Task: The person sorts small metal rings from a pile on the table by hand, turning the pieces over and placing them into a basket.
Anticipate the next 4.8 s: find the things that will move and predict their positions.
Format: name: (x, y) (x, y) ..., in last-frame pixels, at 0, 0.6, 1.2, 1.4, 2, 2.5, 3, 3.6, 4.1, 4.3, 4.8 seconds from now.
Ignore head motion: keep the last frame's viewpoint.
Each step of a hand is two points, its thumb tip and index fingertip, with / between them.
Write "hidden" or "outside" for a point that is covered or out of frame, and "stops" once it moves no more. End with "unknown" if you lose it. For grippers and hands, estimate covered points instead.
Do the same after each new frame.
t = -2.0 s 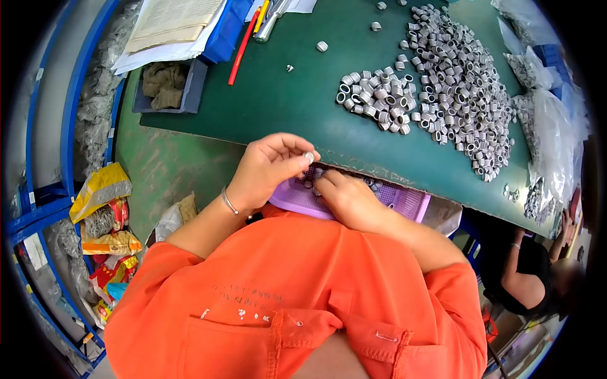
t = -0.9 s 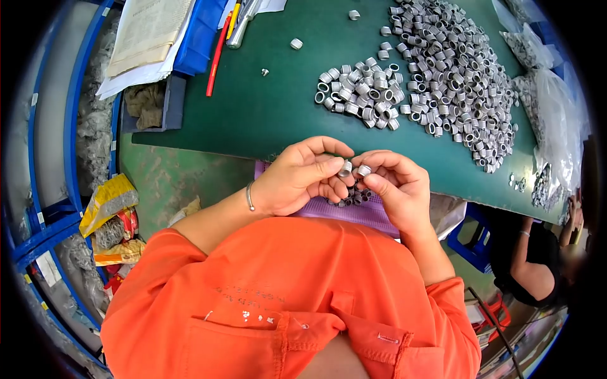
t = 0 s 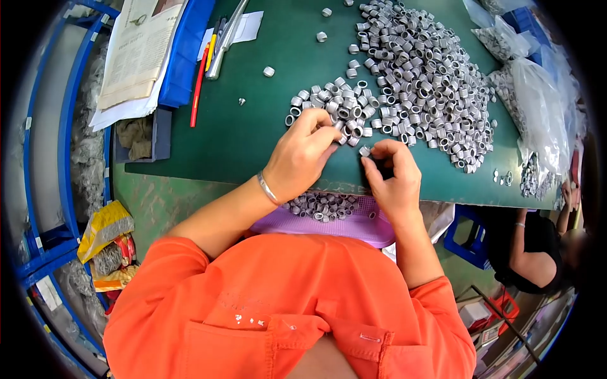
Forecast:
small metal ring: (340, 137) (338, 160) (342, 168) (339, 166) hidden hidden hidden hidden hidden hidden hidden
small metal ring: (364, 152) (363, 164) (355, 167) (356, 167) hidden hidden hidden hidden hidden hidden hidden
small metal ring: hidden (340, 138) (340, 138) (340, 138) (343, 139) (344, 159) (345, 161) (344, 159) hidden hidden hidden
small metal ring: (353, 141) (353, 141) (353, 141) (353, 141) (357, 150) (361, 158) (358, 163) (363, 158) hidden hidden hidden
small metal ring: hidden hidden hidden hidden hidden (291, 131) (291, 131) (291, 131) (291, 131) (291, 136) (318, 155)
small metal ring: hidden hidden hidden hidden hidden hidden (319, 132) (319, 132) (319, 132) (325, 139) (343, 158)
left hand: (333, 145)/(338, 135) (332, 167)/(333, 146) (335, 172)/(340, 154) (327, 165)/(336, 157) (339, 156)/(343, 137) (339, 163)/(343, 150) (336, 165)/(343, 154) (332, 162)/(343, 151) (297, 141)/(296, 129) (290, 138)/(290, 128) (309, 159)/(318, 144)
right hand: (369, 159)/(376, 147) (360, 174)/(378, 141) (358, 178)/(357, 150) (366, 172)/(357, 154) (354, 154)/(355, 139) (358, 168)/(378, 143) (361, 175)/(377, 149) (373, 162)/(367, 146) (342, 166)/(331, 157) (322, 144)/(315, 130) (343, 162)/(339, 147)

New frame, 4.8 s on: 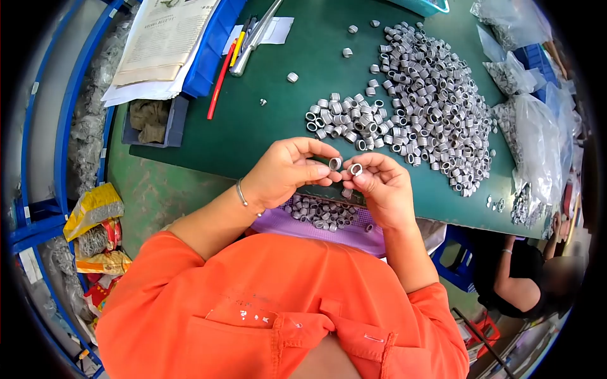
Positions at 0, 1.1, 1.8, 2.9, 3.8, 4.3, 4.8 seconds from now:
small metal ring: (335, 164) (338, 165) (342, 176) hidden hidden hidden hidden
small metal ring: hidden hidden hidden (356, 147) (356, 147) (356, 147) (362, 167)
small metal ring: hidden hidden hidden (320, 134) (320, 134) (320, 134) (331, 146)
left hand: (326, 166)/(335, 154) (327, 160)/(333, 158) (333, 181)/(336, 168) (352, 168)/(357, 155) (344, 171)/(355, 163) (324, 210)/(326, 206) (326, 156)/(332, 145)
right hand: (356, 173)/(354, 159) (359, 176)/(362, 159) (362, 178)/(365, 160) (379, 179)/(376, 165) (376, 192)/(377, 176) (354, 178)/(355, 169) (370, 169)/(363, 157)

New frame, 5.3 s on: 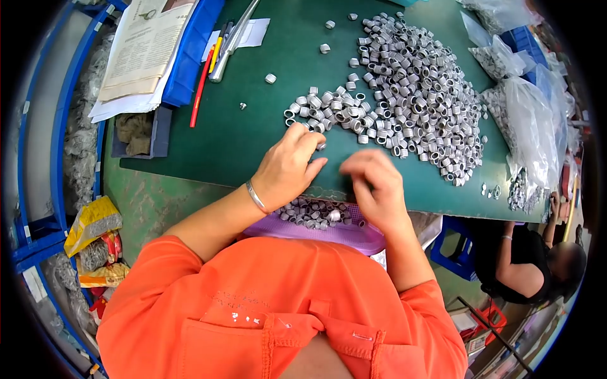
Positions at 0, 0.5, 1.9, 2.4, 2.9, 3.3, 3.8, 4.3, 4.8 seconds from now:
small metal ring: (321, 145) (329, 164) hidden hidden hidden hidden hidden hidden hidden
small metal ring: (363, 139) (354, 162) hidden hidden hidden hidden hidden hidden hidden
small metal ring: hidden (367, 138) (367, 138) (354, 166) (343, 193) hidden hidden hidden hidden
small metal ring: hidden hidden hidden (330, 164) (330, 164) (329, 170) (336, 176) hidden hidden
small metal ring: hidden hidden hidden (379, 145) (379, 145) (374, 151) (351, 179) hidden hidden
small metal ring: hidden hidden hidden hidden hidden (370, 140) (370, 140) (370, 140) (353, 166)
left hand: (322, 159)/(320, 146) (318, 169)/(327, 155) (311, 174)/(317, 166) (315, 151)/(319, 143) (312, 151)/(317, 144) (325, 175)/(335, 163) (324, 176)/(336, 167) (316, 187)/(323, 175) (315, 158)/(319, 147)
right hand: (358, 173)/(347, 165) (352, 170)/(354, 148) (372, 157)/(370, 146) (355, 170)/(356, 155) (354, 194)/(353, 180) (373, 157)/(378, 143) (355, 187)/(356, 169) (368, 169)/(361, 161) (350, 173)/(354, 159)

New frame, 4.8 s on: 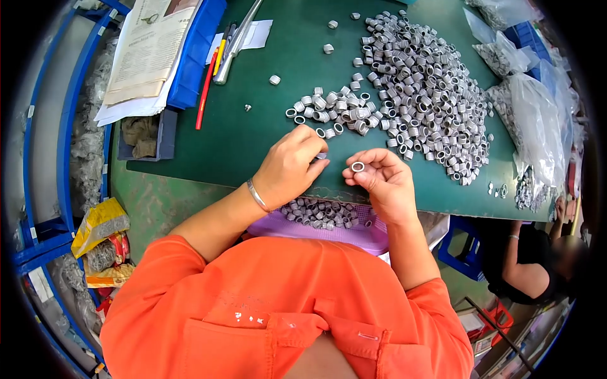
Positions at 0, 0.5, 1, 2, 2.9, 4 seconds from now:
small metal ring: (321, 133) (321, 133) (321, 133) (318, 142) (328, 204) hidden
small metal ring: (330, 134) (330, 134) (330, 134) (331, 145) (340, 202) hidden
left hand: (320, 159)/(324, 148) (307, 154)/(312, 150) (311, 159)/(326, 152) (310, 146)/(319, 133) (320, 202)/(321, 198) (325, 152)/(335, 145)
right hand: (356, 173)/(360, 160) (343, 142)/(338, 127) (351, 167)/(348, 148) (335, 148)/(333, 134) (351, 199)/(346, 193) (381, 144)/(367, 138)

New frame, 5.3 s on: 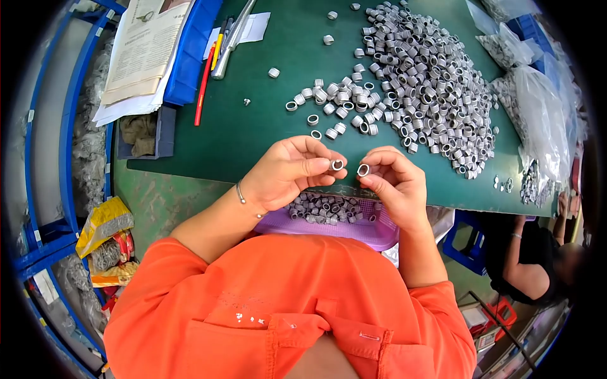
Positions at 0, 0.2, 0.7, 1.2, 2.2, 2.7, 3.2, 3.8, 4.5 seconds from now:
small metal ring: (338, 165) (337, 163) (337, 164) (336, 168) (267, 141) (259, 142) (262, 145) (290, 159) hidden
small metal ring: (331, 134) (331, 134) (331, 134) (331, 134) (331, 134) (331, 134) (339, 145) (350, 161) (321, 173)
left hand: (322, 156)/(331, 153) (321, 158)/(331, 154) (322, 157)/(331, 154) (331, 170)/(335, 155) (286, 135)/(288, 130) (276, 135)/(277, 131) (277, 142)/(279, 136) (307, 164)/(311, 156) (318, 183)/(308, 170)
right hand: (363, 177)/(364, 162) (360, 183)/(360, 164) (356, 177)/(357, 157) (361, 172)/(358, 155) (352, 142)/(344, 127) (364, 165)/(364, 154) (329, 140)/(328, 125) (352, 163)/(345, 149) (332, 145)/(327, 135)

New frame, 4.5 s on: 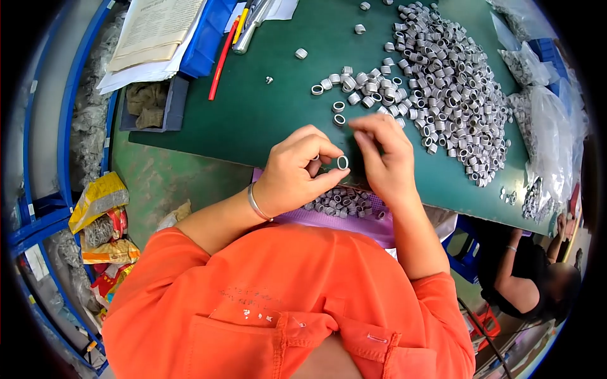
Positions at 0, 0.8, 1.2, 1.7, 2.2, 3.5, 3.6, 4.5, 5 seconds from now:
small metal ring: (342, 163) (340, 167) (334, 161) (279, 128) (331, 146) hidden hidden hidden hidden
small metal ring: (340, 119) (367, 159) (347, 158) hidden hidden hidden hidden hidden hidden
small metal ring: (339, 106) (339, 106) (339, 106) (341, 120) (347, 150) hidden hidden hidden hidden
small metal ring: hidden hidden hidden hidden hidden (370, 152) (370, 153) (355, 160) (332, 136)
left hand: (341, 173)/(334, 158) (338, 169)/(330, 159) (342, 167)/(340, 150) (302, 125)/(299, 124) (345, 157)/(346, 141) (329, 139)/(329, 137) (339, 150)/(338, 149) (343, 162)/(346, 154) (341, 139)/(345, 125)
right hand: (358, 135)/(355, 124) (373, 161)/(365, 148) (353, 164)/(351, 154) (342, 124)/(340, 112) (364, 151)/(360, 145) (372, 158)/(367, 144) (373, 158)/(367, 144) (373, 158)/(375, 150) (357, 151)/(363, 132)

